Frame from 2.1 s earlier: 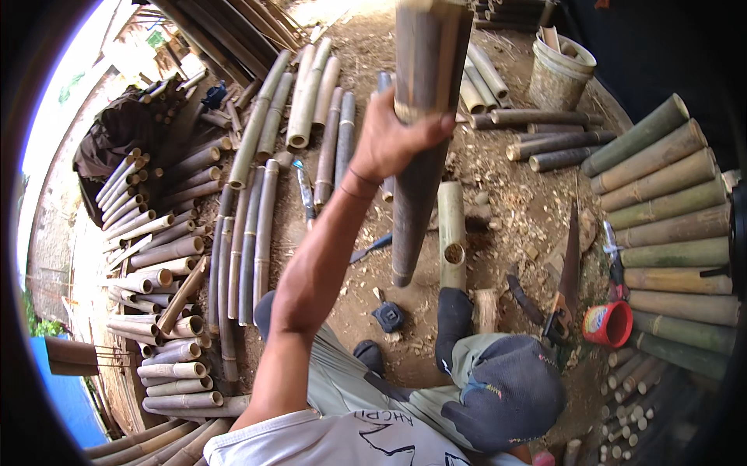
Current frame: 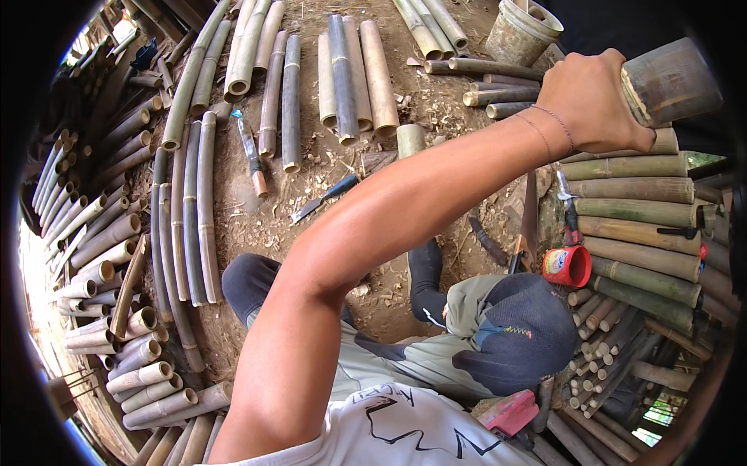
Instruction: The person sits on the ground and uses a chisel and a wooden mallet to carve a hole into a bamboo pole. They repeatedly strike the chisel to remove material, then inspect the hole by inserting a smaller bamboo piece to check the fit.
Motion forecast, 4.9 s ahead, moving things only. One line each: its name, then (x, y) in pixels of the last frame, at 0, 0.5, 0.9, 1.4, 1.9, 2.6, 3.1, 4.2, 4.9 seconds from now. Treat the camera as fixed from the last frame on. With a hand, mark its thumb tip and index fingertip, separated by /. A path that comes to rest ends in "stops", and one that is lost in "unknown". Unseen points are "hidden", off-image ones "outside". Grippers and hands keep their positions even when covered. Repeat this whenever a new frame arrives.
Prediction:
long dark brown bamboo pole: (648, 91) (659, 110) (526, 172) (425, 116) (300, 171) (324, 158) stops
wooden club mallet: hidden hidden hidden (463, 243) (457, 276) stops
curved carving knife with dark handle: (488, 241) (488, 241) (488, 241) (488, 241) (479, 234) (446, 207) (438, 217) (422, 225) (446, 203)
left hand: (644, 138)/(606, 83) (648, 156)/(615, 94) (624, 147)/(599, 79) outside (310, 141)/(280, 133) (445, 220)/(457, 232) (436, 224)/(447, 230) (420, 230)/(425, 246) (443, 210)/(447, 224)

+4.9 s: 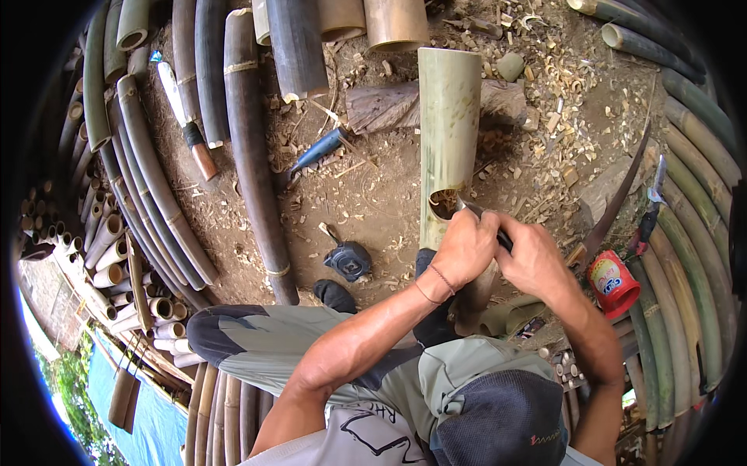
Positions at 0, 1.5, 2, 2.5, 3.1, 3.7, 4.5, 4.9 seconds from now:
curved carving knife with dark handle: (490, 228) (406, 241) (424, 257) (440, 271) (448, 268) (527, 297) (518, 337) (553, 268)
left hand: (486, 215)/(487, 233) (368, 269)/(357, 245) (472, 218)/(463, 214) (388, 309)/(399, 270) (408, 310)/(409, 277) (475, 287)/(480, 249) (465, 224)/(434, 184) (465, 224)/(436, 182)
right hand: (493, 244)/(494, 224) (410, 216)/(387, 231) (477, 209)/(454, 200) (435, 258)/(423, 256) (440, 255)/(429, 259) (523, 287)/(538, 264) (504, 217)/(518, 211) (545, 200)/(544, 205)

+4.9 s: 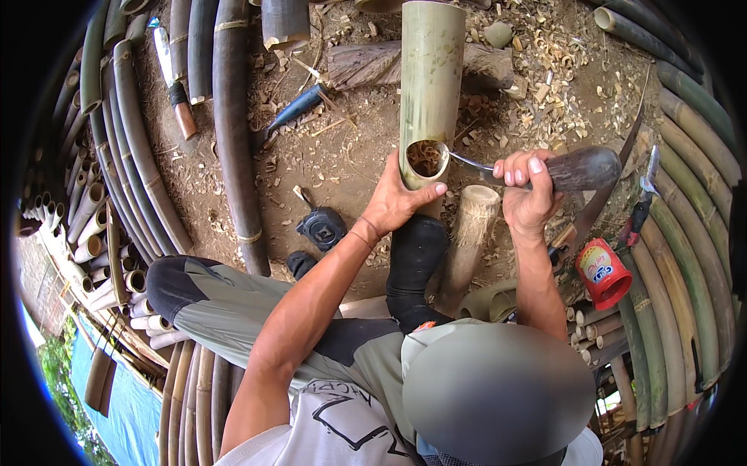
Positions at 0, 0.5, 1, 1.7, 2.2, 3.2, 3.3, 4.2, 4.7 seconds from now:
curved carving knife with dark handle: (546, 172) (450, 267) (443, 251) (442, 251) (434, 233) (526, 143) (530, 141) (531, 151) (531, 151)
left hand: (446, 187)/(417, 147) (438, 193)/(420, 151) (448, 188)/(420, 151) (429, 196)/(414, 151) (433, 181)/(413, 155) (402, 178)/(386, 166) (357, 168)/(345, 151) (108, 193)/(102, 63) unknown
right hand: (532, 158)/(531, 164) (429, 264)/(441, 258) (433, 268)/(432, 257) (433, 274)/(431, 263) (428, 252)/(427, 244) (476, 127)/(477, 125) (513, 143)/(514, 135) (437, 261)/(474, 245) (455, 304)/(488, 280)

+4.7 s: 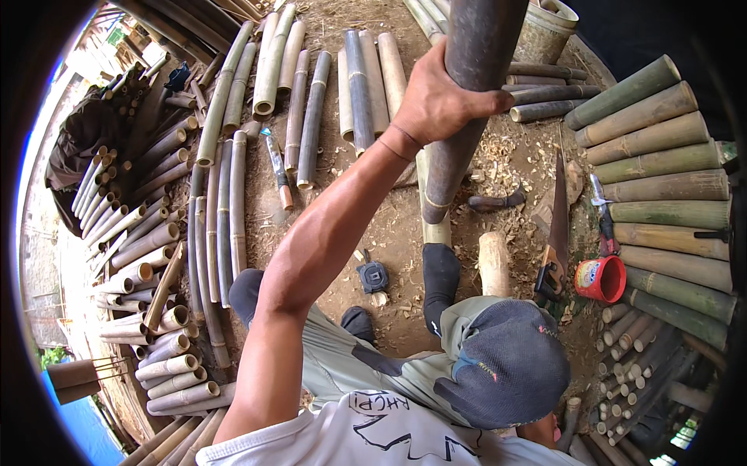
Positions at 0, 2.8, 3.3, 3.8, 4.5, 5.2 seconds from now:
long dark brown bamboo pole: (469, 99) (676, 59) (662, 58) (526, 144) (577, 88) (528, 115)
wooden club mallet: (495, 268) hidden hidden hidden (452, 289) (473, 296)
left hand: (507, 104)/(479, 57) (657, 125)/(620, 48) (646, 114)/(616, 43) (622, 105)/(595, 33) (493, 120)/(464, 32) (426, 157)/(481, 37)

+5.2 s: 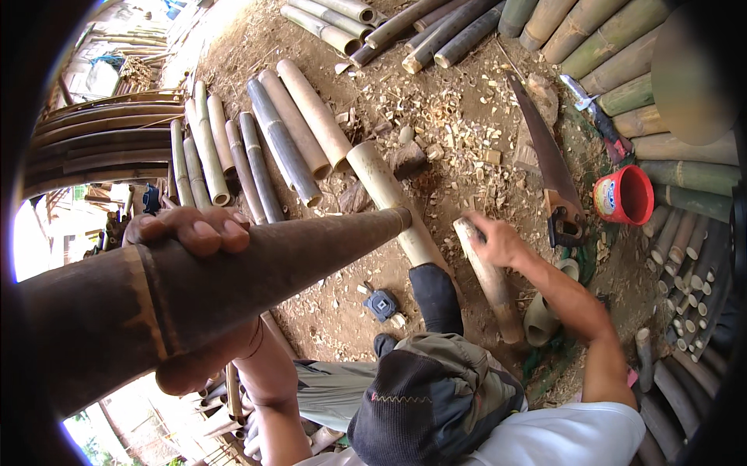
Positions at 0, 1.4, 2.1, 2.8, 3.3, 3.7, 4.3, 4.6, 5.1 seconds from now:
long dark brown bamboo pole: (228, 282) (482, 90) (473, 250) (494, 237) (488, 241) (484, 245) (493, 174) (485, 154) (335, 113)
wooden club mallet: (490, 280) (452, 249) stops
left hand: (181, 411)/(151, 222) (408, 236)/(344, 173) (430, 276)/(402, 217) (425, 262)/(394, 214) (423, 267)/(391, 222) (423, 265)/(387, 215) (417, 239)/(382, 192) (407, 226)/(369, 168) (333, 223)/(317, 210)
right hand: (468, 241)/(462, 220) (362, 282)/(352, 152) (380, 335)/(357, 242) (369, 328)/(357, 233) (368, 320)/(358, 238) (383, 343)/(357, 237) (374, 267)/(347, 176) (346, 250)/(341, 136) (314, 165)/(325, 118)

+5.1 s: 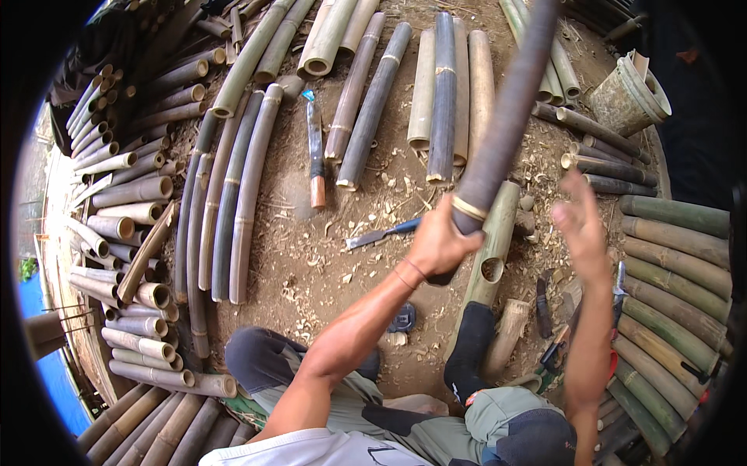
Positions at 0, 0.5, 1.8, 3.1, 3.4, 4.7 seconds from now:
long dark brown bamboo pole: (504, 128) (528, 106) (544, 107) stops
wooden club mallet: (507, 336) (507, 336) (504, 340) (527, 351) stops
blue-black bamboo pole: (444, 96) (459, 79) (524, 97) stops
thick pale beige bamboo tube: (461, 91) (461, 91) (461, 91) (471, 99) (469, 104) (448, 224)
thick tan bamboo tube: (481, 93) (481, 93) (481, 93) (481, 93) (486, 95) (484, 237)
left hand: (478, 238)/(459, 204) (495, 157)/(455, 138) (475, 243)/(457, 241) (435, 160)/(453, 179) (413, 160)/(449, 176) (414, 295)/(429, 293)
right hand: (561, 208)/(574, 173) (514, 173)/(509, 161) (478, 364)/(508, 355) (531, 258)/(544, 242) (455, 161)/(493, 137) (457, 317)/(464, 285)

